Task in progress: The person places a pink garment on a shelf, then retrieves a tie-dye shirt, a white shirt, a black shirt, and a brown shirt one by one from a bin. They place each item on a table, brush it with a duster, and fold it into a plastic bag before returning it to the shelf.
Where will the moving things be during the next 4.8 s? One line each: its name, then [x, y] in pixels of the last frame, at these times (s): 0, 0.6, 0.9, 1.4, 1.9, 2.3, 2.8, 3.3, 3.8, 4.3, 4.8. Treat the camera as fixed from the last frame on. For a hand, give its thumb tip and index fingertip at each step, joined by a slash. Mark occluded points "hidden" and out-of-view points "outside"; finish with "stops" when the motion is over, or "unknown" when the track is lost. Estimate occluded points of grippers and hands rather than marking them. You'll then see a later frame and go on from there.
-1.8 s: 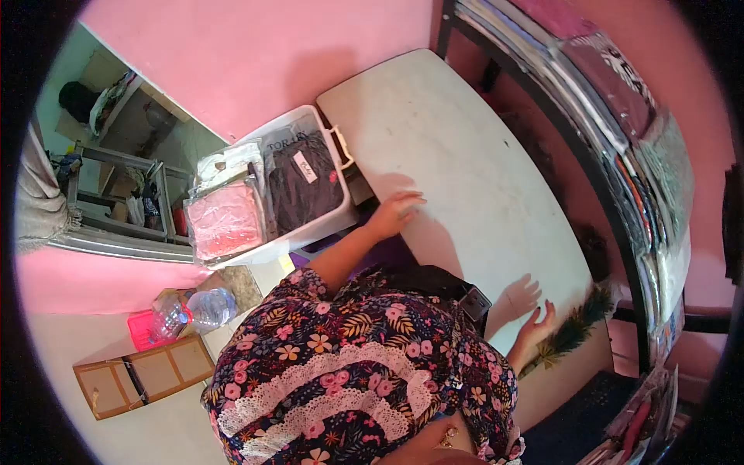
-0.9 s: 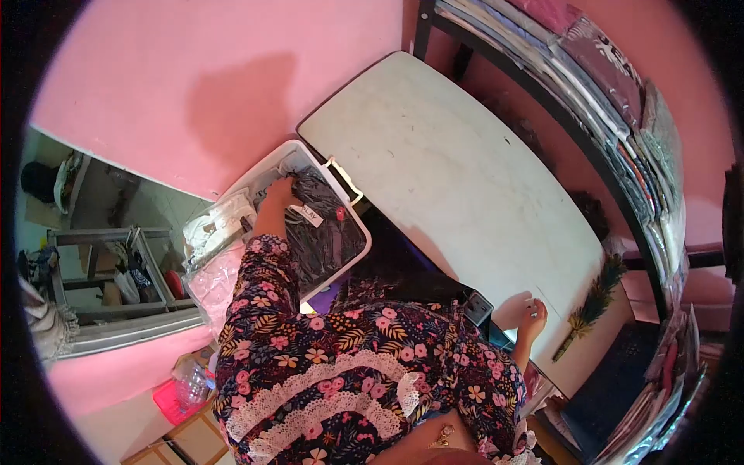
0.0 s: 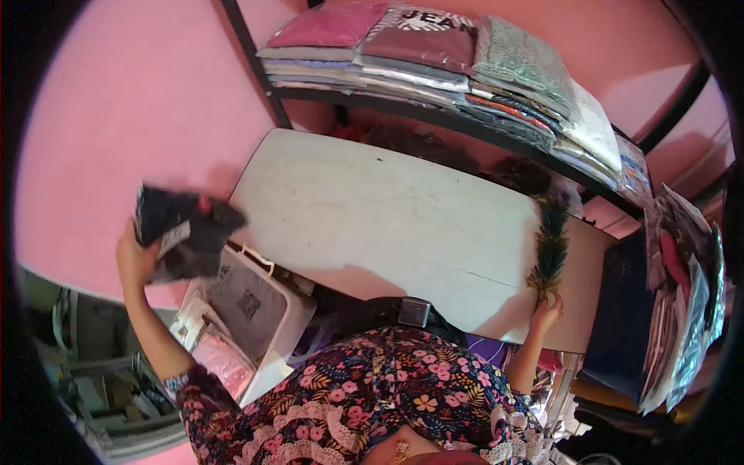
black shirt in a clear plastic bag: [188, 232] [400, 219] [395, 214] [403, 216] stops
green and yellow feather duster: [550, 256] [523, 263] [516, 247] [440, 227] [389, 238] [433, 231] [417, 220] [367, 232] [405, 226] [366, 256] [408, 223]
left hand: [158, 239]/[144, 218] [338, 214]/[321, 206] [339, 228]/[322, 214] [347, 254]/[345, 236] [339, 261]/[335, 243] [340, 263]/[340, 256] [311, 221]/[302, 205] [345, 246]/[347, 222] [344, 245]/[345, 221] [337, 240]/[320, 211] [346, 253]/[351, 228]
right hand: [546, 300]/[557, 291] [505, 322]/[515, 316] [491, 305]/[502, 296] [452, 291]/[460, 280] [423, 303]/[430, 291] [435, 301]/[444, 290] [422, 284]/[432, 272] [409, 280]/[414, 268] [436, 285]/[443, 275] [415, 311]/[420, 297] [432, 287]/[439, 279]

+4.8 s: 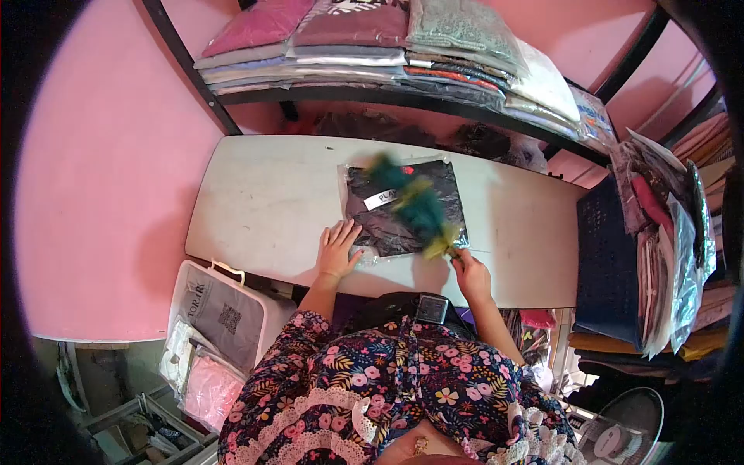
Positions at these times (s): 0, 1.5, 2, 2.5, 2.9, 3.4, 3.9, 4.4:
black shirt in a clear plastic bag: [405, 207] [405, 207] [405, 207] [405, 207] [405, 207] [407, 207] [407, 216] [405, 224]
green and yellow feather duster: [417, 207] [405, 207] [414, 217] [427, 229] [510, 225] [519, 221] stops
left hand: [359, 252]/[358, 227] [357, 249]/[358, 226] [358, 248]/[358, 226] [359, 247]/[360, 225] [359, 247]/[361, 224] [375, 215]/[370, 194] [379, 221]/[372, 198] [355, 164]/[348, 168]
right hand: [454, 260]/[458, 251] [453, 254]/[459, 245] [463, 264]/[467, 255] [472, 283]/[475, 273] [513, 277]/[520, 269] [507, 257]/[516, 242] [464, 248]/[465, 242] [464, 175]/[464, 176]

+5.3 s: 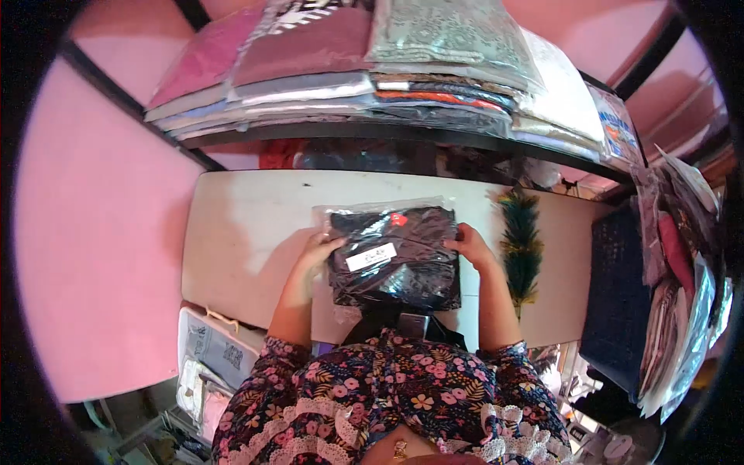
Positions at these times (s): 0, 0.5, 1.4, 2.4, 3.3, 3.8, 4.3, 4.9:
black shirt in a clear plastic bag: [393, 258] [416, 232] [396, 256] stops
green and yellow feather duster: [522, 253] [522, 253] [515, 256] [394, 241] [331, 258] [392, 238] [365, 247] [399, 234]
left hand: [345, 241]/[342, 233] [338, 260]/[340, 256] [315, 281]/[301, 262] [331, 294]/[335, 278] [331, 294]/[334, 284] stops
right hand: [443, 243]/[448, 235] [490, 261]/[493, 248] [492, 312]/[504, 300] [410, 322]/[417, 306] [369, 317]/[366, 299] [399, 310]/[404, 296] [387, 315]/[387, 300] [416, 307]/[420, 292]

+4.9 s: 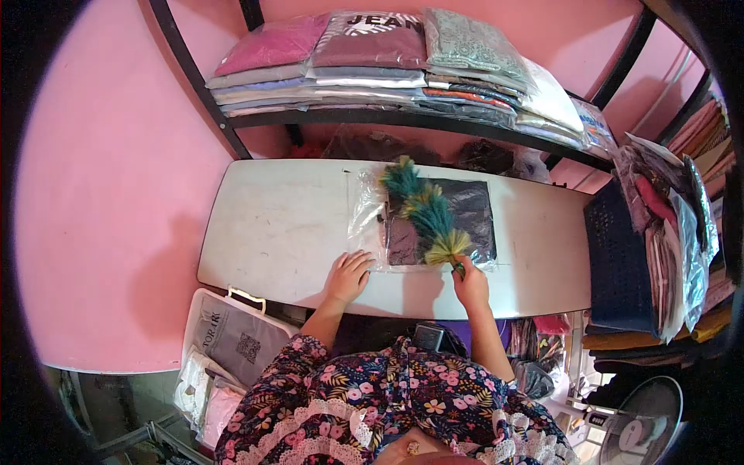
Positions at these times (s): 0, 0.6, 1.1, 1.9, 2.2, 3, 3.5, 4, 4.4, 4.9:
green and yellow feather duster: [429, 215] [494, 218] [454, 227] [468, 233] [485, 232] [426, 219] [385, 229] [448, 214] [402, 254] [511, 252]
right hand: [454, 274]/[457, 258] [496, 272]/[504, 259] [471, 287]/[475, 272] [477, 295]/[482, 283] [484, 294]/[490, 282] [454, 283]/[457, 269] [424, 278]/[423, 265] [458, 276]/[463, 262] [439, 307]/[439, 293] [509, 305]/[515, 294]

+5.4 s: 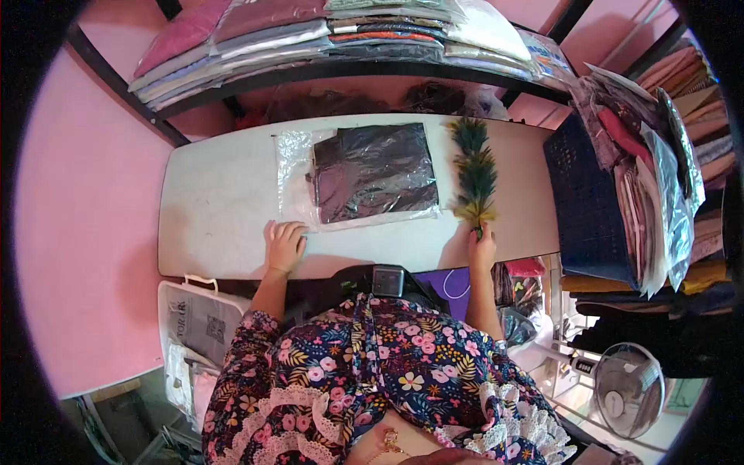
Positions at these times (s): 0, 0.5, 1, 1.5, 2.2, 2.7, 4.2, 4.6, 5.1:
green and yellow feather duster: [475, 180] [480, 176] [480, 176] [479, 177] [376, 181] [367, 170] [383, 178] [418, 176] [454, 173]
left hand: [304, 239]/[305, 230] [306, 238]/[309, 226] [308, 251]/[315, 237] [332, 229]/[329, 209] [310, 242]/[306, 228] [327, 239]/[324, 217] [322, 240]/[322, 220] unknown
right hand: [476, 231]/[482, 219] [442, 211]/[446, 216] [476, 219]/[477, 219] [476, 234]/[482, 228] [421, 235]/[421, 220] [414, 232]/[411, 217] [432, 232]/[432, 218] [452, 240]/[455, 226] [472, 237]/[475, 228]

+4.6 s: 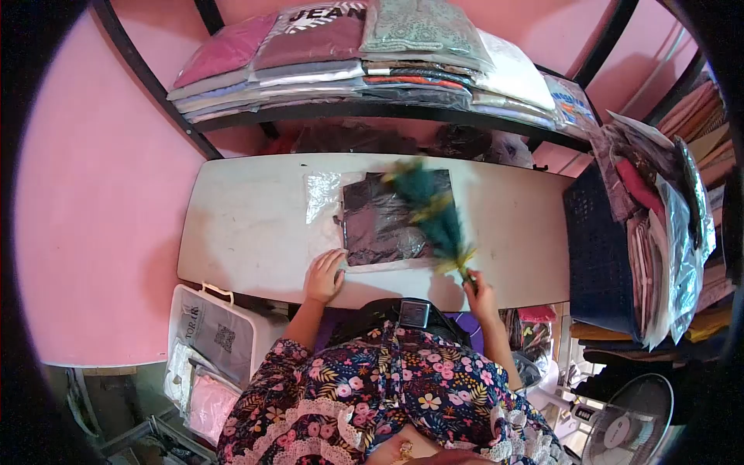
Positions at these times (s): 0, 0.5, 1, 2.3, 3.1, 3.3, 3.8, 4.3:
green and yellow feather duster: [438, 221] [474, 220] [480, 217] [369, 205] [343, 282] [380, 228] [508, 219] [508, 219]
right hand: [465, 285]/[469, 271] [484, 283]/[489, 274] [490, 279]/[494, 270] [410, 251]/[411, 238] [407, 289]/[400, 277] [437, 277]/[435, 264] [497, 263]/[504, 248] [449, 224]/[454, 200]

